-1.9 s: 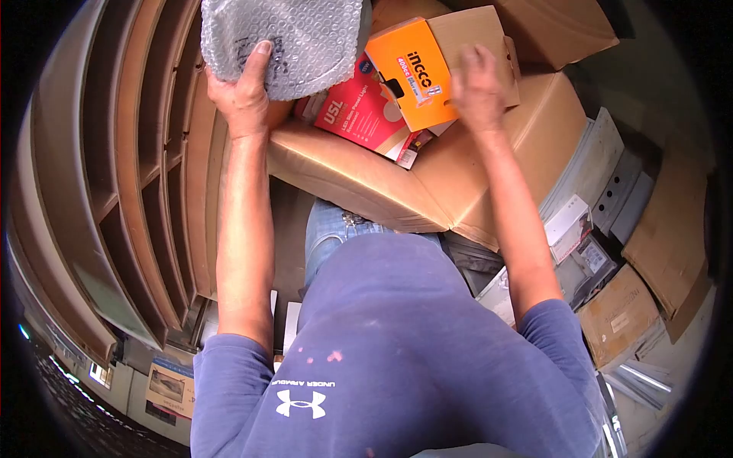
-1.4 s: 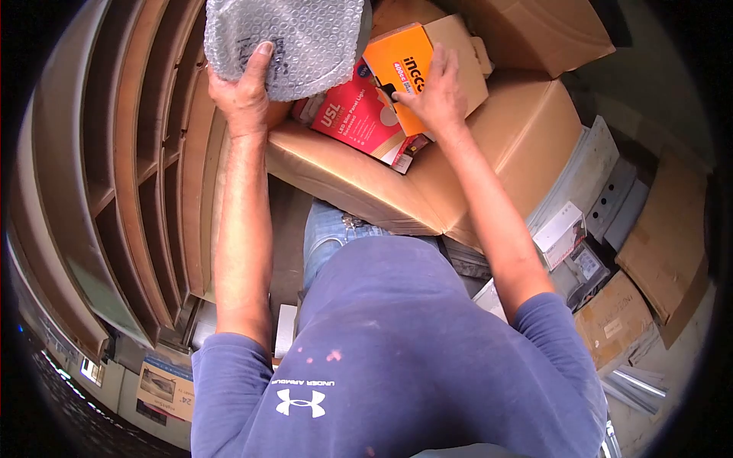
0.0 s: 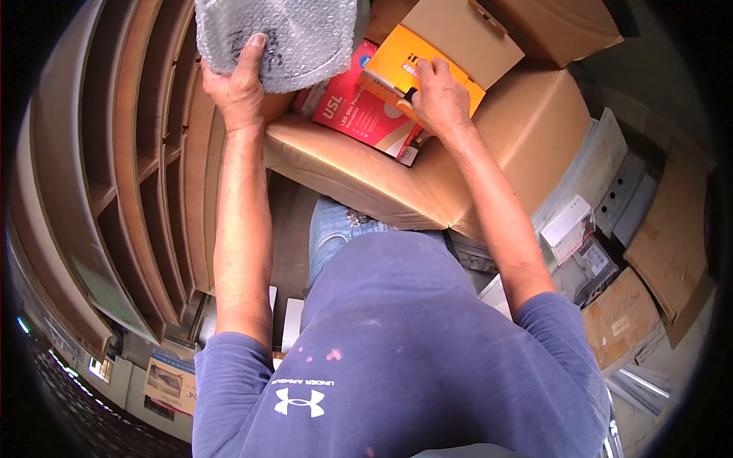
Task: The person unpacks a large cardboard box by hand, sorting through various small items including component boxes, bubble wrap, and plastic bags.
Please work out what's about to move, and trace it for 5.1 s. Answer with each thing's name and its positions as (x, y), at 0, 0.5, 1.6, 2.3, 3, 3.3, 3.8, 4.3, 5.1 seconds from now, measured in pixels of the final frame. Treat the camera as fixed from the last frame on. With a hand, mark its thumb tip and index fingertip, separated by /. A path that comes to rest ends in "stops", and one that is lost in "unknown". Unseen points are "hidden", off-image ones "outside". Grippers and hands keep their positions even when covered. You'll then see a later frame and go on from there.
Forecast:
bubble-wrapped round item: (276, 38) (276, 34) (279, 50) (281, 60) (238, 37) (231, 34) (215, 39) (194, 80) (273, 35)
orange and brown Ingco box: (441, 61) (441, 63) (437, 71) (434, 75) (392, 85) (390, 86) (388, 85) (392, 70) (370, 91)
left hand: (259, 36)/(233, 24) (259, 37)/(227, 25) (260, 37)/(233, 22) (256, 40)/(233, 28) (220, 49)/(202, 42) (222, 55)/(191, 50) (211, 67)/(186, 64) (161, 119)/(175, 79) (244, 15)/(185, 19)
right hand: (420, 91)/(426, 64) (434, 95)/(454, 80) (417, 123)/(412, 113) (393, 102)/(385, 88) (481, 62)/(469, 65) (410, 67)/(400, 76) (307, 81)/(322, 61) (309, 72)/(310, 61) (341, 72)/(351, 50)

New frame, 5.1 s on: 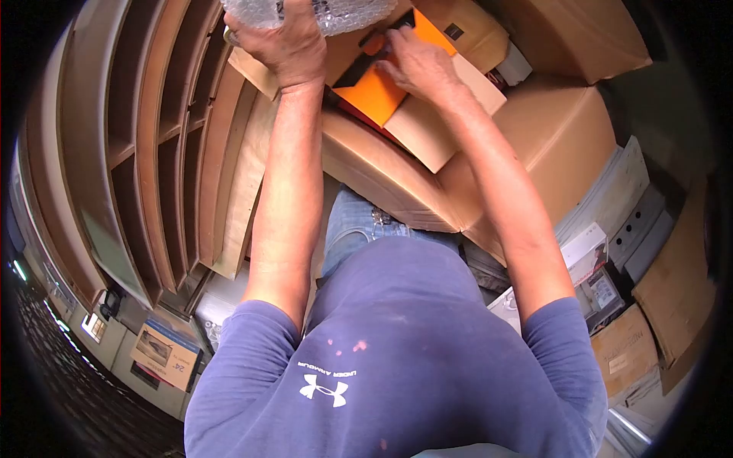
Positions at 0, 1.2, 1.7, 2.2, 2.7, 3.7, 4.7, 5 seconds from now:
bubble-wrapped round item: (321, 11) (328, 7) (349, 30) (345, 34) (350, 29) (338, 21) (340, 21) (331, 14)
orange and brown Ingco box: (407, 86) (428, 97) (424, 101) (421, 104) (426, 101) (422, 99) (434, 104) (434, 104)
blister pack with white card back: hidden (394, 100) (394, 100) (394, 100) (394, 100) (411, 70) (427, 77) (412, 114)
right hand: (380, 63)/(393, 43) (419, 97)/(430, 76) (403, 148)/(405, 134) (387, 140)/(404, 104) (445, 87)/(478, 53) (420, 80)/(438, 80) (448, 83)/(458, 82) (426, 131)/(419, 111)

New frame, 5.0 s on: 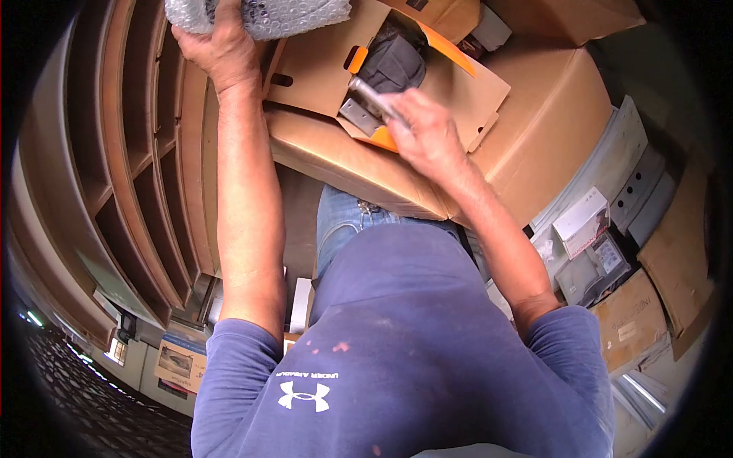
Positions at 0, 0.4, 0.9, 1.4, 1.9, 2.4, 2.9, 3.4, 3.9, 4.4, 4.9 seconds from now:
bubble-wrapped round item: (263, 15) (266, 16) (269, 22) (273, 24) (285, 29) (289, 32) (288, 32) (287, 33) (281, 31) stops
orange and brown Ingco box: (407, 80) (407, 80) (407, 80) (407, 80) (407, 80) (392, 83) (401, 87) stops
blister pack with white card back: (378, 102) (370, 132) stops
gray cloth pouch: (393, 63) (393, 63) (382, 77) (359, 110) (357, 111) (360, 110) (375, 101) (375, 101) (375, 101) (375, 101) (379, 94)
dark metal cylindrical tool: hidden hidden hidden hidden (381, 87) (392, 96) (403, 104) (413, 112) (413, 112) (413, 112) hidden
right hand: (396, 119)/(385, 98) (389, 160)/(380, 137) (388, 58)/(408, 43) (381, 131)/(373, 100) (376, 130)/(378, 100) (382, 120)/(391, 114) (385, 123)/(430, 75) (398, 102)/(446, 36) (406, 98)/(448, 35) (425, 66)/(449, 47) (386, 100)/(383, 71)

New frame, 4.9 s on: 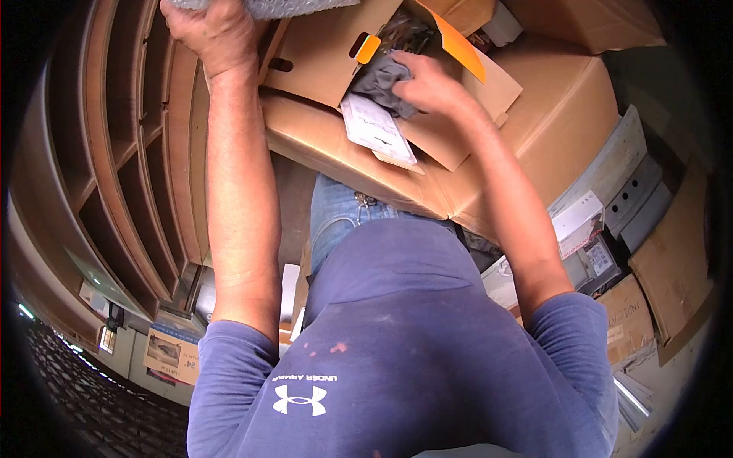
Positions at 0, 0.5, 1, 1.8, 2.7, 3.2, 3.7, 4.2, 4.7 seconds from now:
bubble-wrapped round item: (281, 7) (280, 10) (280, 9) (272, 7) outside outside outside outside outside
gray cloth pouch: (384, 82) (444, 60) (444, 48) (464, 42) (459, 145) (479, 111) (530, 103) stops
dark metal cylindrical tool: hidden hidden hidden (443, 76) (442, 71) (455, 36) hidden hidden hidden
right hand: (392, 90)/(390, 58) (470, 39)/(460, 24) (470, 35)/(455, 21) (503, 18)/(481, 5) (459, 110)/(466, 82) (477, 79)/(485, 53) (452, 59)/(465, 37) (392, 46)/(407, 13) (381, 46)/(380, 49)

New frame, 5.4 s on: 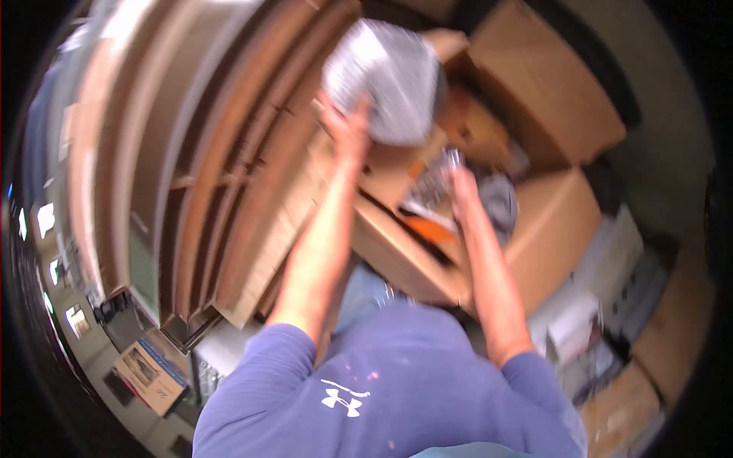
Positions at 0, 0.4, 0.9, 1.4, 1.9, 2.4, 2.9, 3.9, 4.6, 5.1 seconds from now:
bubble-wrapped round item: (381, 82) (388, 122) (387, 127) (381, 124) (381, 124) (391, 133) (393, 136) (390, 133) stops
small clear plastic bag: (442, 169) (462, 179) (454, 193) (426, 196) (426, 196) (444, 210) (435, 181) stops
circuit board in clear bag: (430, 187) (430, 187) (430, 187) (430, 187) (451, 169) (447, 201) (476, 191) (488, 184) (473, 179) (452, 188)
left hand: (367, 95)/(337, 81) (366, 97)/(342, 78) (368, 95)/(342, 75) (369, 95)/(350, 72) stops
right hand: (448, 171)/(442, 170) (491, 191)/(486, 182) (468, 188)/(469, 186) (438, 192)/(439, 178) (446, 186)/(443, 178) (454, 196)/(454, 197) (481, 191)/(477, 192) (499, 183)/(496, 181) (471, 189)/(467, 175) (463, 193)/(464, 183)

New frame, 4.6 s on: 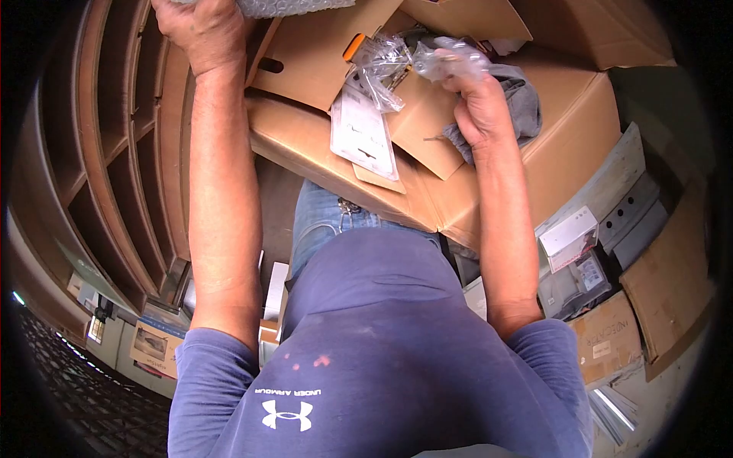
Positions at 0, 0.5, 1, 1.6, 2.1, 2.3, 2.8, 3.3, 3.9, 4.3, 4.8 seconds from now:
bubble-wrapped round item: (284, 7) (281, 3) (282, 6) (278, 7) (278, 8) (278, 8) (278, 11) (263, 3) (268, 12) hidden hidden
small clear plastic bag: (380, 73) (380, 73) (380, 73) (380, 73) (380, 73) (380, 73) (380, 73) (380, 73) (374, 57) (376, 58) (368, 56)
circuit board in clear bag: (451, 61) (415, 74) (453, 46) (444, 46) (443, 53) (441, 50) (438, 50) (397, 29) (402, 29) (394, 34) (382, 38)
right hand: (448, 74)/(439, 52) (434, 78)/(436, 63) (457, 48)/(442, 44) (418, 72)/(412, 58) (442, 57)/(419, 44) (441, 64)/(420, 42) (430, 72)/(424, 53) (372, 47)/(374, 49) (385, 61)/(398, 49) (394, 47)/(392, 43) (387, 52)/(392, 50)

